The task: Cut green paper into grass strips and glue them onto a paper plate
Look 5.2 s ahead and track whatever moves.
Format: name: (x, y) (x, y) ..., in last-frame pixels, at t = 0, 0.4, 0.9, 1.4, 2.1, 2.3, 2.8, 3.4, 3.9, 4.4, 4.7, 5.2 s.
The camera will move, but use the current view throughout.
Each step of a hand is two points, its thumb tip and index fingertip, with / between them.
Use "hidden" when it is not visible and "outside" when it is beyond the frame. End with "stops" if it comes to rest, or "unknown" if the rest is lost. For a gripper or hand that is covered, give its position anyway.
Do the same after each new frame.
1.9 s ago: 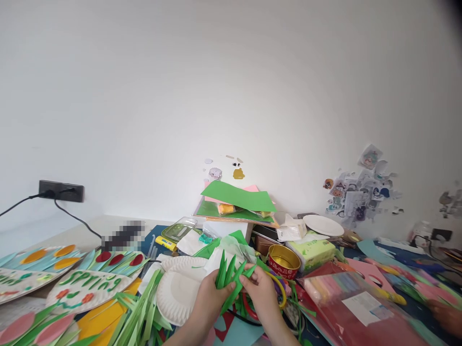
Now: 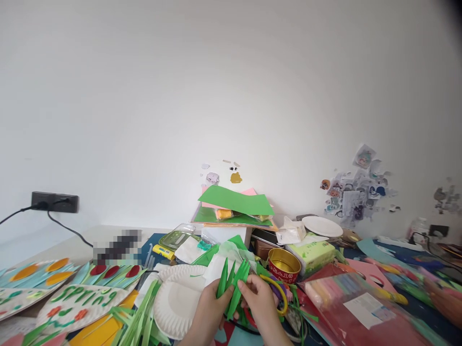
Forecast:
left hand: (235, 282)/(234, 290) (242, 283)/(238, 293) (244, 297)/(238, 304) (237, 288)/(231, 294) (225, 279)/(225, 285) (228, 278)/(227, 286) (232, 282)/(230, 290) (236, 285)/(234, 293) (239, 282)/(237, 297) (241, 283)/(233, 294) stops
right hand: (239, 280)/(246, 293) (240, 276)/(248, 292) (246, 276)/(246, 274) (267, 258)/(267, 263) (243, 285)/(241, 280) (241, 289)/(239, 283) (252, 274)/(253, 263) (249, 274)/(252, 262) (247, 275)/(249, 281) (242, 273)/(245, 281) (238, 277)/(239, 273) (247, 274)/(256, 252)

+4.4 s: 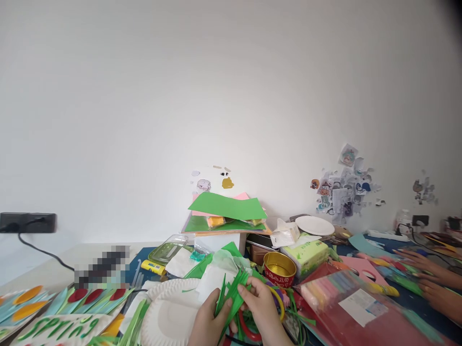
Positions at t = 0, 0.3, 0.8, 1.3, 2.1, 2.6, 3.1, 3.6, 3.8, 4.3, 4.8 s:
bunch of green paper grass strips: (232, 293) (232, 292) (231, 292) (232, 292) (218, 281) (203, 274) (228, 288) (230, 290) (231, 290) (230, 288) (229, 292)
left hand: (235, 294)/(228, 306) (235, 294)/(228, 306) (233, 295)/(225, 307) (236, 295)/(228, 307) (222, 283)/(216, 297) (208, 274)/(206, 290) (226, 294)/(224, 305) (225, 296)/(223, 305) (227, 297)/(224, 309) (230, 293)/(226, 295) (235, 294)/(232, 301)
right hand: (236, 283)/(240, 291) (232, 288)/(233, 283) (242, 283)/(250, 259) (236, 284)/(244, 267) (214, 318)/(226, 322) (215, 320)/(228, 325) (231, 289)/(240, 307) (242, 293)/(249, 306) (239, 293)/(248, 305) (234, 297)/(242, 305) (238, 287)/(242, 291)

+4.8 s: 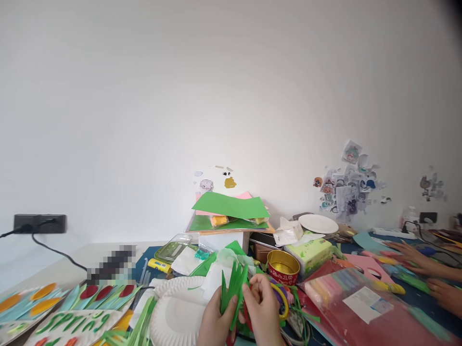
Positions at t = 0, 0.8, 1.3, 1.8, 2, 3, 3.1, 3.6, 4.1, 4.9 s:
bunch of green paper grass strips: (233, 289) (238, 294) (239, 293) (240, 291) (239, 291) (231, 298) (233, 298) (228, 281) (235, 287) (232, 288)
right hand: (242, 284)/(246, 288) (258, 278)/(259, 293) (253, 275)/(258, 287) (253, 284)/(257, 292) (254, 285)/(256, 292) (238, 291)/(230, 298) (241, 291)/(232, 290) (252, 275)/(250, 280) (250, 281)/(249, 287) (241, 282)/(244, 287)

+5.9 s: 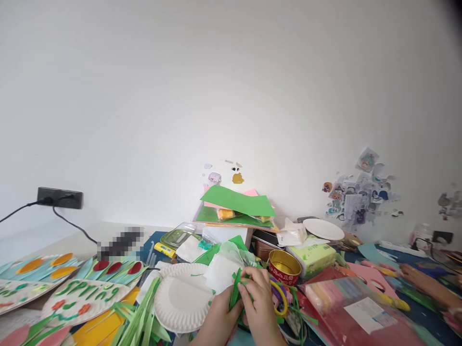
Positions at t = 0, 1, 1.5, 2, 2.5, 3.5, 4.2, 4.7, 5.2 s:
bunch of green paper grass strips: (236, 290) (237, 283) (237, 282) (243, 281) (241, 280) (238, 282) (254, 277) (260, 273) (259, 273)
white paper plate with half-plate pocket: (183, 297) (183, 297) (183, 297) (183, 297) (183, 297) (183, 297) (183, 297) (189, 292) (196, 262)
left hand: (247, 295)/(246, 299) (242, 284)/(241, 288) (243, 289)/(240, 293) (239, 294)/(238, 297) (243, 284)/(238, 288) (243, 282)/(240, 294) (227, 281)/(226, 287) (184, 259)/(178, 259) (189, 247)/(188, 246)
right hand: (246, 281)/(237, 287) (247, 274)/(247, 282) (250, 275)/(254, 271) (255, 274)/(255, 284) (249, 275)/(255, 287) (241, 279)/(239, 290) (249, 272)/(240, 273) (254, 268)/(249, 269) (254, 267)/(246, 271)

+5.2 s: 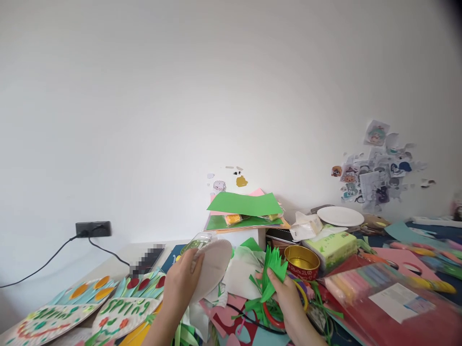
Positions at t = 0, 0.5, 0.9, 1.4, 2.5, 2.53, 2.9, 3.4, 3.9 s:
bunch of green paper grass strips: (272, 272) (277, 266) (262, 276) (256, 285) (259, 284) (259, 285) (253, 288) stops
white paper plate with half-plate pocket: (207, 270) (242, 293) (257, 310) (254, 317) (251, 310) (251, 311) (248, 307) (250, 311) (249, 311)
left hand: (201, 256)/(201, 255) (223, 263)/(222, 266) (241, 280)/(241, 283) (239, 275)/(240, 283) (237, 277)/(233, 289) (236, 277)/(233, 289) (232, 272)/(230, 289) (232, 274)/(230, 287) (233, 279)/(230, 284)
right hand: (266, 267)/(260, 271) (271, 262)/(263, 262) (261, 275)/(258, 270) (259, 282)/(258, 286) (267, 273)/(272, 281) (267, 272)/(273, 281) (264, 287)/(268, 287) (268, 297)/(271, 291) (269, 294)/(263, 267)

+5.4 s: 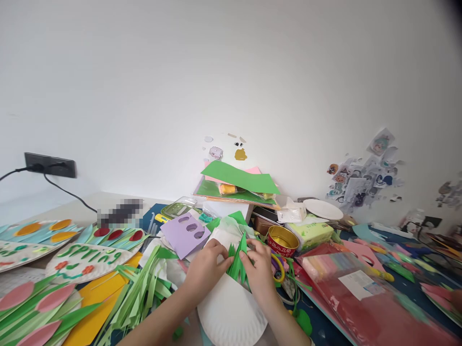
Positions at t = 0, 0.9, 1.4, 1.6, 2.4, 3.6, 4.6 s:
bunch of green paper grass strips: (237, 260) (233, 264) (237, 268) (240, 283) (239, 280) (240, 309) (231, 294)
white paper plate with half-plate pocket: (232, 291) (228, 291) (230, 292) (227, 292) (221, 281) (223, 300) (215, 290)
left hand: (228, 257)/(227, 263) (216, 256)/(219, 255) (215, 249)/(222, 247) (210, 255)/(222, 248) (216, 235)/(216, 243) (225, 247)/(222, 260) (220, 239)/(218, 242)
right hand: (242, 251)/(239, 267) (241, 260)/(245, 254) (243, 260)/(239, 238) (245, 255)/(239, 256) (247, 251)/(242, 240) (244, 261)/(241, 262) (244, 255)/(240, 245)

